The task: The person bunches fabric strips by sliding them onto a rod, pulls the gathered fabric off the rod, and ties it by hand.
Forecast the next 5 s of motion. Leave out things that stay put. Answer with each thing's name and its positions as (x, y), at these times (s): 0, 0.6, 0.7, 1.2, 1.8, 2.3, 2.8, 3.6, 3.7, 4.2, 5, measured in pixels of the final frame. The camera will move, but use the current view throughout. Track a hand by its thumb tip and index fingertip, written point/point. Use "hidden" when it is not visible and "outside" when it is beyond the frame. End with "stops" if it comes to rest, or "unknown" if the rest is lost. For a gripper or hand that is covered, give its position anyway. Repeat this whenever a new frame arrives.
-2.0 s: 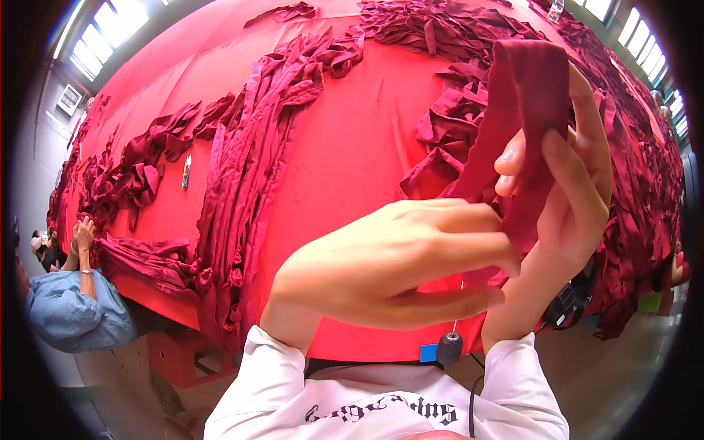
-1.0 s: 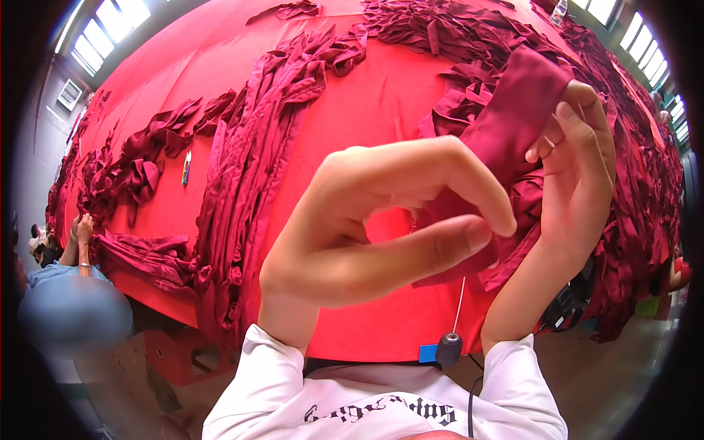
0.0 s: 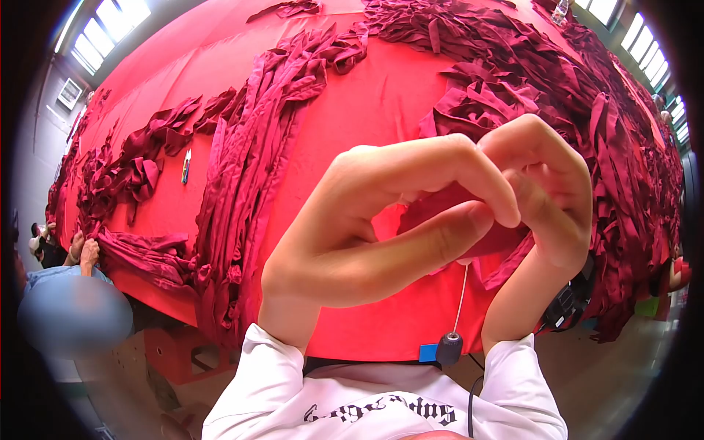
burgundy fabric strip: (445, 206) (446, 206) (443, 206) (442, 210) (439, 214) (440, 215) (439, 218) (437, 221) stops
left hand: (456, 222)/(493, 217) (457, 223)/(493, 215) (460, 221)/(496, 212) (471, 227)/(497, 218) (476, 228)/(502, 221) (473, 232)/(503, 221) (476, 231)/(504, 223) (472, 231)/(503, 227) (473, 230)/(502, 227) (470, 227)/(499, 224) (469, 225)/(497, 222)
right hand: (517, 181)/(479, 160) (504, 178)/(473, 150) (506, 178)/(473, 150) (505, 181)/(475, 154) (497, 182)/(469, 156) (496, 185)/(467, 161) (495, 179)/(466, 164) (490, 181)/(462, 168) (490, 180)/(461, 169) (486, 183)/(457, 174) (479, 192)/(454, 178)

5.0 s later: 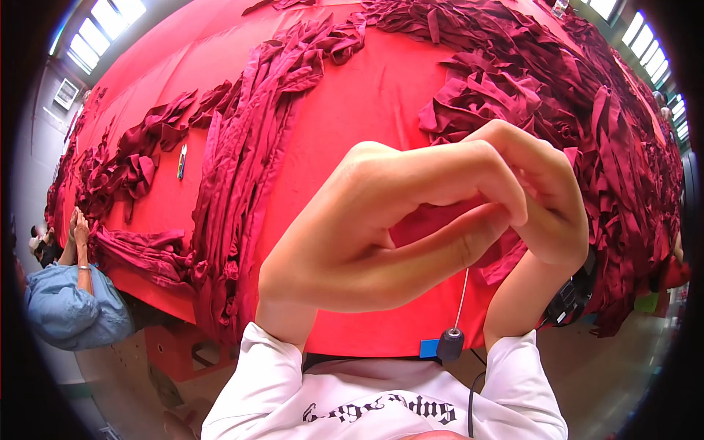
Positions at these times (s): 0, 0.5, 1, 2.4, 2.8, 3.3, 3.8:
left hand: (475, 222)/(505, 219) (471, 220)/(500, 215) (478, 218)/(503, 214) (476, 212)/(501, 209) (482, 211)/(502, 209) (485, 208)/(502, 206) (484, 200)/(501, 201)
right hand: (486, 187)/(458, 170) (487, 191)/(460, 164) (486, 198)/(462, 170) (479, 198)/(465, 169) (477, 198)/(462, 168) (479, 195)/(460, 163) (478, 191)/(454, 152)

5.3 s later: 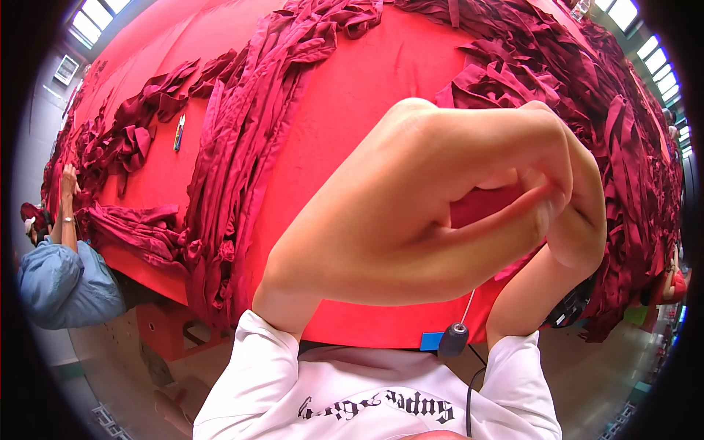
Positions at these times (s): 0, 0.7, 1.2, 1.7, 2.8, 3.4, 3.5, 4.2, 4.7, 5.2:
burgundy fabric strip: (482, 205) (482, 204) (487, 207) (485, 204) (485, 201) (483, 194) stops
left hand: (547, 195)/(542, 193) (548, 191)/(540, 187) (545, 193)/(554, 190) (544, 191)/(547, 190) (543, 188)/(547, 181) (535, 178)/(532, 174) (531, 178)/(528, 174) (531, 178)/(524, 175) (529, 177)/(520, 174) (521, 177)/(510, 172)
right hand: (518, 184)/(492, 139) (521, 182)/(498, 158) (517, 179)/(504, 152) (521, 185)/(488, 142) (510, 173)/(489, 140) (500, 166)/(497, 82) (497, 169)/(491, 84) (499, 162)/(488, 80) (498, 160)/(481, 78) (496, 168)/(479, 134)

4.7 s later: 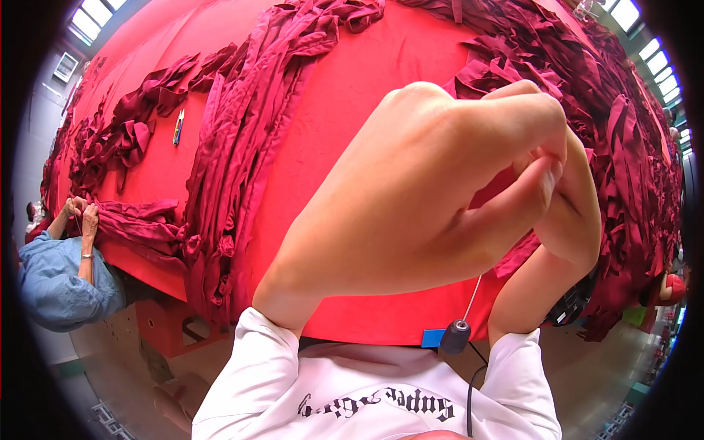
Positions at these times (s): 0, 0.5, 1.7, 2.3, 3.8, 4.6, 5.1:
burgundy fabric strip: (494, 187) (493, 185) (496, 159) (509, 221) (551, 135) (523, 168) (544, 174)
left hand: (540, 172)/(531, 169) (532, 172)/(520, 167) (494, 158)/(476, 154) (513, 165)/(529, 150) (500, 67)/(494, 88) (531, 99)/(517, 113) (546, 103)/(537, 103)
right hand: (506, 155)/(490, 72) (504, 163)/(487, 128) (474, 160)/(483, 157) (490, 175)/(465, 161) (608, 111)/(580, 103) (545, 126)/(519, 124) (575, 120)/(548, 130)

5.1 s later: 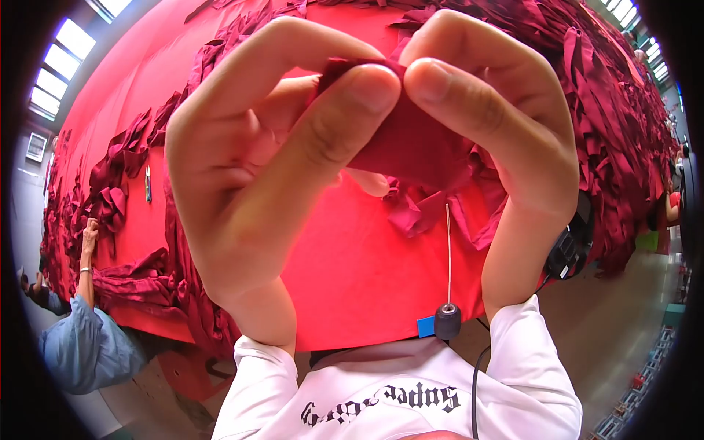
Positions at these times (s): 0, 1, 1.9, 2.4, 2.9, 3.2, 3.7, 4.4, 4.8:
burgundy fabric strip: (409, 141) (351, 118) (350, 75) (352, 71) (352, 68) (354, 68) (358, 68) (353, 62) (367, 89)
left hand: (366, 60)/(379, 63) (359, 65)/(382, 98) (398, 97)/(410, 107) (413, 90)/(417, 95) (411, 118)/(413, 108) (418, 119)/(417, 106) (428, 107)/(425, 92) (422, 121)/(419, 97) (414, 129)/(413, 100)
right hand: (420, 59)/(406, 87) (449, 51)/(430, 82) (412, 79)/(391, 80) (409, 81)/(393, 96) (414, 73)/(398, 101) (414, 73)/(396, 100) (414, 81)/(391, 89) (404, 115)/(383, 82) (423, 128)/(394, 61)

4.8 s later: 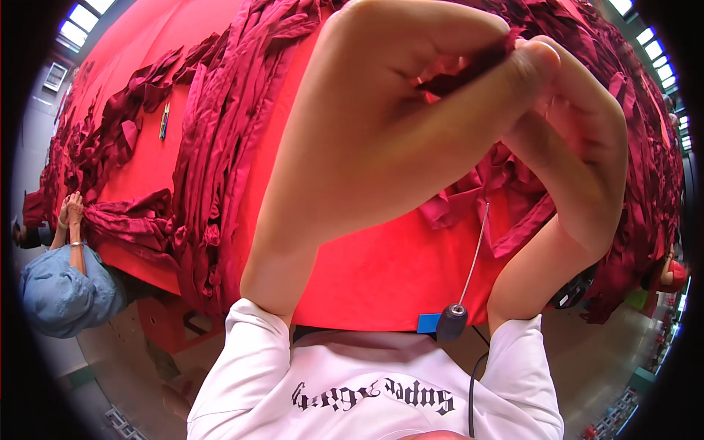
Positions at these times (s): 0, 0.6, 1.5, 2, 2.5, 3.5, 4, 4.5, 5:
burgundy fabric strip: (479, 64) (505, 73) (510, 98) (500, 160) (496, 169) (512, 144) (514, 141) (515, 137) (510, 150)
left hand: (526, 117)/(528, 90) (505, 118)/(512, 89) (458, 111)/(472, 78) (433, 109)/(449, 72) (427, 127)/(452, 97) (428, 114)/(444, 86) (428, 111)/(444, 83) (429, 108)/(440, 80) (427, 104)/(437, 78)
right hand: (516, 120)/(504, 48) (524, 106)/(504, 94) (519, 126)/(514, 105) (523, 164)/(518, 136) (513, 167)/(510, 142) (533, 148)/(509, 111) (527, 140)/(497, 106) (526, 140)/(497, 100) (518, 145)/(497, 120)

